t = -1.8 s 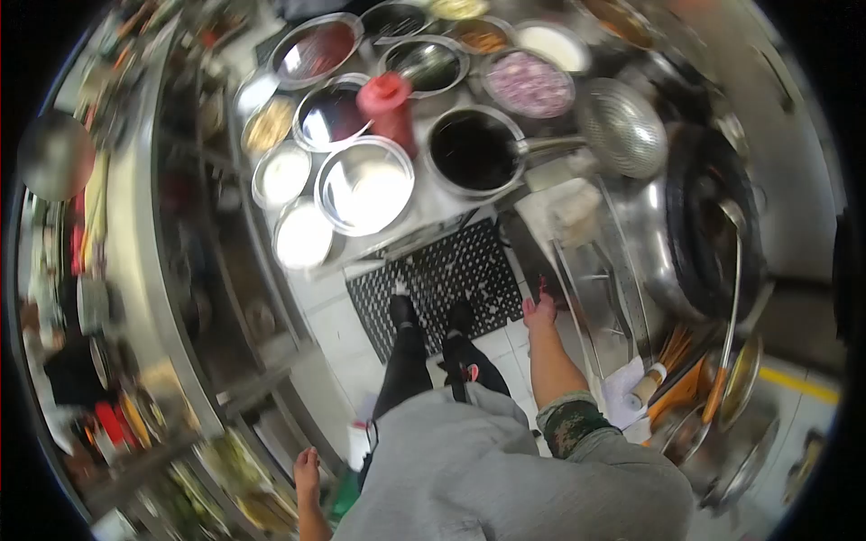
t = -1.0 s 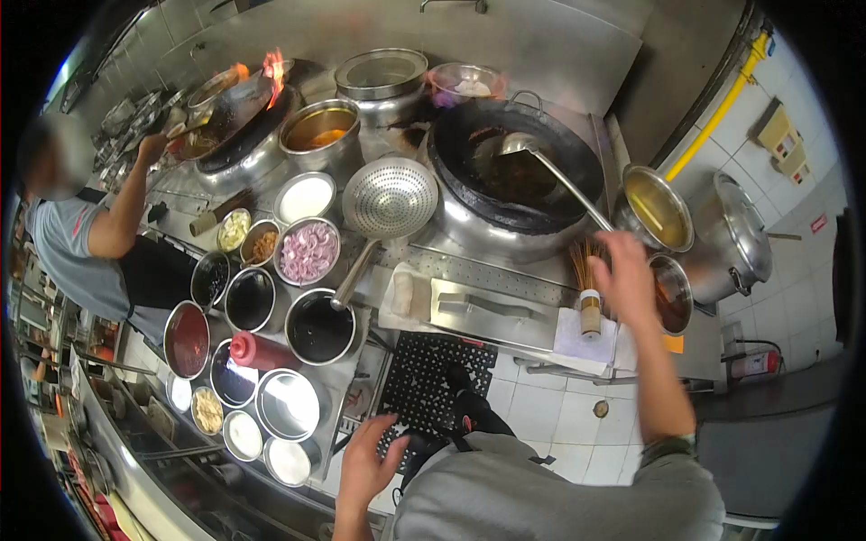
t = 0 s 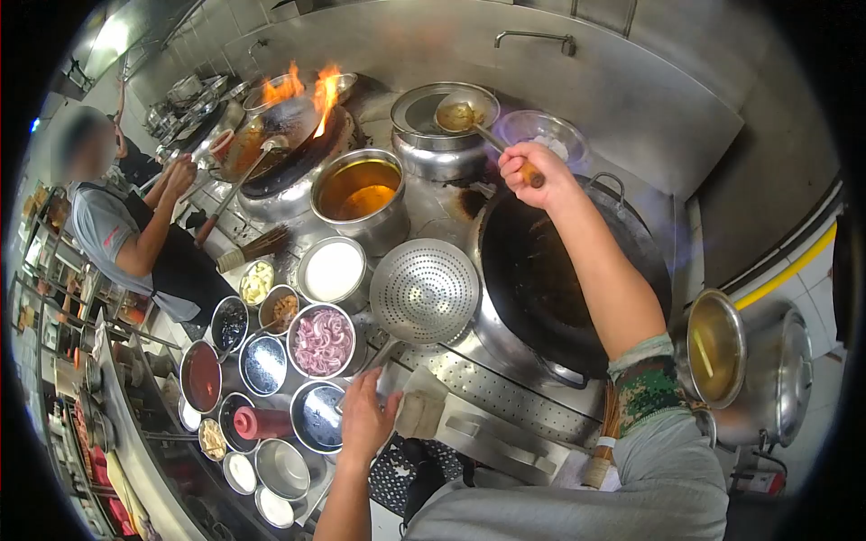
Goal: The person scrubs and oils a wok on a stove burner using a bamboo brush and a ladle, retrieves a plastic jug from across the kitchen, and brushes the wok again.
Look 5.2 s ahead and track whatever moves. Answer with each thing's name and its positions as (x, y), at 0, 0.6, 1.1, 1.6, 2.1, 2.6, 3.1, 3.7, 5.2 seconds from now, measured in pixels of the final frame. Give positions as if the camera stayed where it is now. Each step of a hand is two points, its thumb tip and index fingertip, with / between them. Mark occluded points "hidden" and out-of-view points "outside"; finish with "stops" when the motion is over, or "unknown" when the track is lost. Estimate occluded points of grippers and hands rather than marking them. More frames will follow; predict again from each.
long metal ladle with wooden handle: (489, 137) (565, 296) (535, 304) (529, 289) (533, 262) (545, 247) (554, 251) (490, 283) (637, 352)
bamboo wok brush: (608, 436) (608, 436) (616, 428) (589, 289) (595, 280) (600, 273) (599, 271) (666, 277) (763, 327)
left hand: (399, 399)/(379, 371) (591, 315)/(600, 333) (535, 344)/(535, 342) (492, 311)/(472, 300) (507, 282)/(489, 265) (526, 267)/(516, 249) (541, 266)/(521, 245) (432, 361)/(424, 347) (616, 480)/(609, 462)
right hand: (507, 151)/(507, 152) (597, 376)/(575, 379) (604, 468)/(613, 454) (619, 326)/(620, 321) (626, 314)/(622, 314) (633, 306)/(628, 310) (631, 303)/(628, 306) (695, 303)/(693, 283) (776, 391)/(769, 370)

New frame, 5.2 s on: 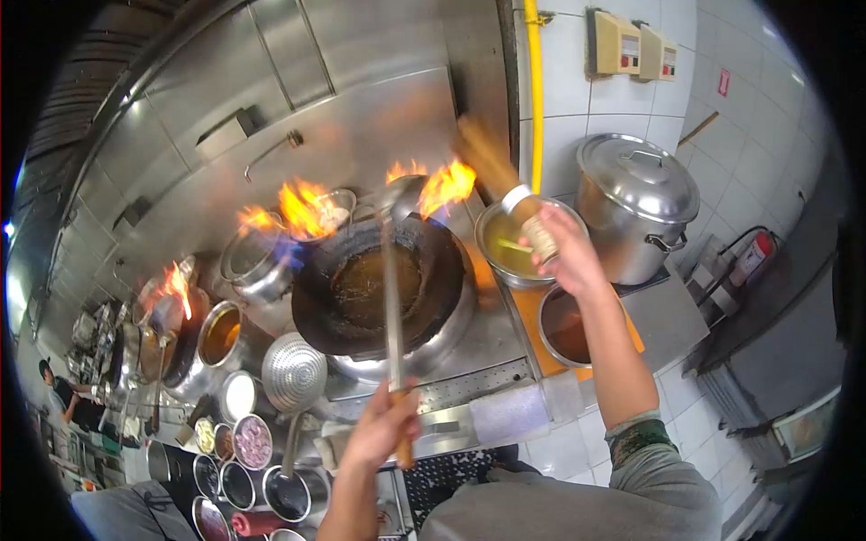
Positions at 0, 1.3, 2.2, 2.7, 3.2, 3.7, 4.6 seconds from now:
long metal ladle with wooden handle: (392, 304) (534, 229) stops
bamboo wok brush: (509, 189) (281, 329) (376, 302) (358, 311) (333, 303) (381, 288) (366, 268)
perforated metal skimmer: (295, 375) (287, 389) (271, 374) (287, 380) (281, 375) stops
left hand: (416, 391)/(413, 385) (305, 436)/(308, 439) (291, 437)/(290, 433) (303, 447)/(304, 446) (325, 445)/(302, 439) (340, 441)/(324, 441) (350, 446)/(332, 444)
right hand: (542, 212)/(533, 206) (313, 337)/(309, 313) (398, 293)/(405, 290) (380, 297)/(378, 291) (363, 295)/(361, 288) (396, 279)/(403, 276) (391, 268)/(383, 257)

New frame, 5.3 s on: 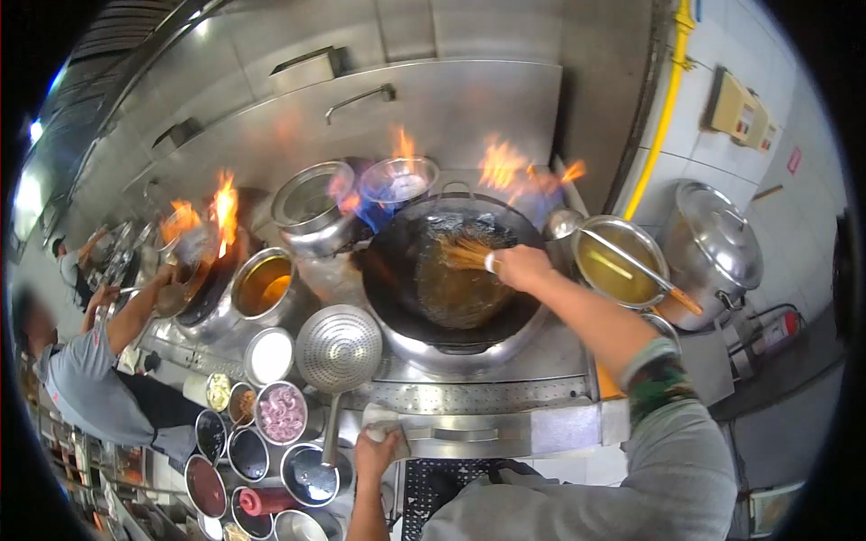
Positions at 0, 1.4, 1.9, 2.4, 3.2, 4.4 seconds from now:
bamboo wok brush: (476, 257) (496, 245) (492, 243) (492, 221) (554, 368) (563, 365)
black two-handled wok: (455, 270) (455, 270) (456, 269) (452, 282) (315, 219) (325, 141)
folded grey cloth: (383, 427) (437, 392) (458, 363) (455, 392) (307, 277) (333, 161)
left hand: (397, 434)/(375, 426) (404, 371)/(436, 371) (453, 331)/(463, 337) (446, 372)/(453, 360) (319, 270)/(322, 265) (338, 165)/(324, 169)
right hand: (505, 271)/(507, 266) (522, 263)/(524, 259) (518, 250)/(513, 244) (536, 230)/(525, 210) (581, 411)/(588, 394) (560, 416)/(579, 392)

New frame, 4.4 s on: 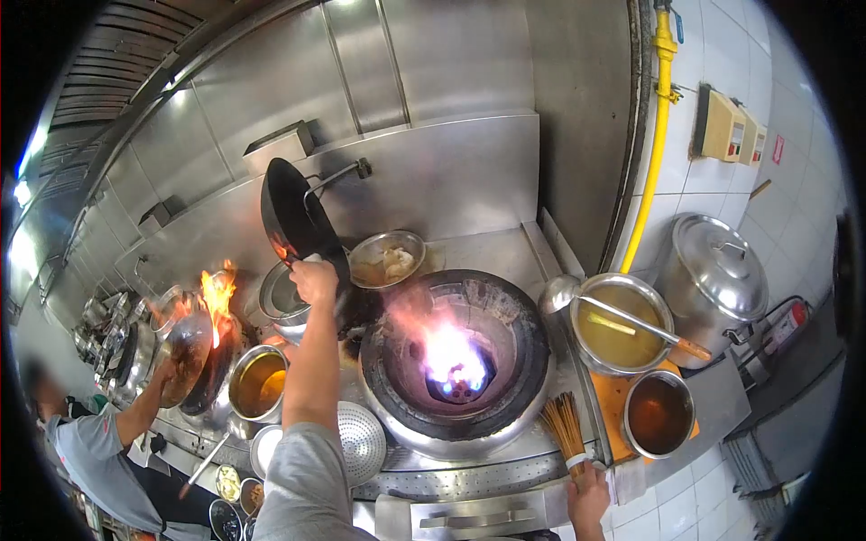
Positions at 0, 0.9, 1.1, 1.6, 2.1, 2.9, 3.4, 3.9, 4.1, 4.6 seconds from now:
long metal ladle with wooden handle: (624, 315) (613, 306) (531, 292) (322, 292) (369, 297) (573, 340) (337, 283) (335, 288) (392, 309) (539, 352)
black two-handled wok: (303, 230) (457, 373) (453, 358) stops
folded grey cloth: (311, 261) (465, 476) (471, 459) (415, 525) (399, 514) stops
left hand: (317, 264)/(303, 268) (458, 464)/(464, 451) (478, 449)/(478, 439) (407, 516)/(398, 504) (408, 511)/(386, 504) (408, 518)/(370, 506) outside outside (382, 539)/(373, 529) (480, 518)/(471, 509)
right hand: (571, 489)/(588, 464) (667, 355)/(675, 347) (583, 379)/(579, 340) (332, 332)/(332, 328) (386, 320)/(381, 325) (663, 407)/(645, 368) (357, 336)/(355, 322) (333, 303)/(327, 312) (411, 344)/(406, 348) (613, 419)/(602, 386)

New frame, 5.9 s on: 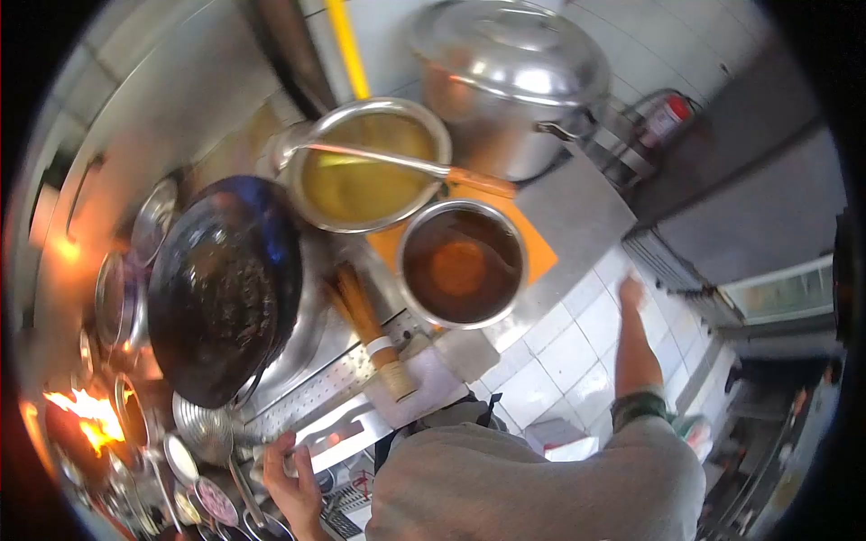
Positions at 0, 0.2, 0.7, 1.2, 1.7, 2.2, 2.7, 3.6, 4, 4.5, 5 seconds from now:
bamboo wok brush: (369, 331) (369, 331) (370, 327) (220, 351) (193, 334) (215, 282) (201, 260) (227, 258) (219, 272) (217, 293) (233, 323)
left hand: (299, 451)/(291, 439) (284, 462)/(273, 455) (268, 515)/(257, 508) (262, 531)/(250, 524) outside/(252, 540) outside (263, 540)/(254, 536) (257, 391)/(251, 397) stops
right hand: (622, 266)/(638, 271) (663, 250)/(662, 239) (393, 370)/(401, 327) (217, 364)/(219, 334) (194, 344)/(192, 322) (217, 291)/(221, 275) (209, 274)/(218, 260) (241, 268)/(249, 255) (234, 282)/(238, 269) (225, 294)/(224, 280) (236, 320)/(238, 302)

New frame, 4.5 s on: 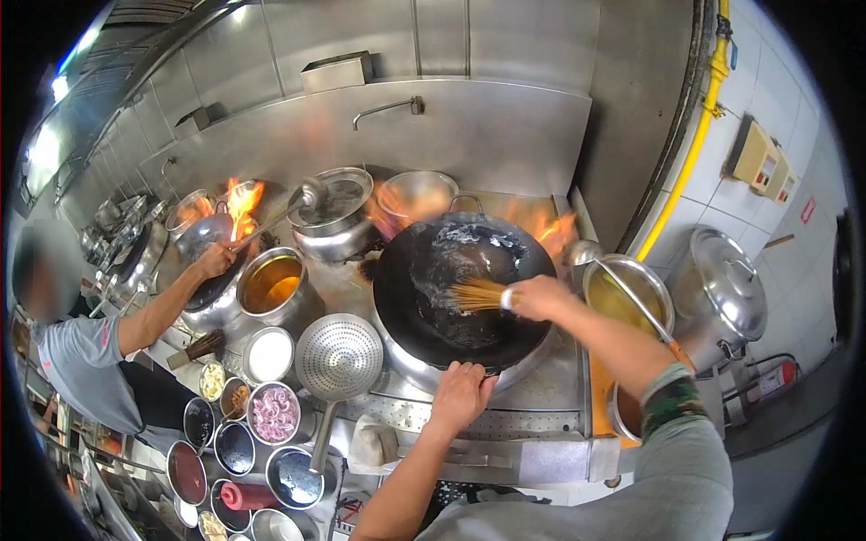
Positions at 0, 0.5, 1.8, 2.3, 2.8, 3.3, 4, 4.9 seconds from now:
bamboo wok brush: (490, 296) (504, 326) (490, 267) (434, 306) (488, 290) (536, 315) (440, 290) (460, 264)
right hand: (517, 304)/(513, 295) (533, 328)/(531, 318) (511, 288)/(511, 274) (463, 325)/(457, 302) (509, 294)/(512, 286) (560, 322)/(560, 306) (462, 312)/(465, 298) (475, 283)/(481, 271)

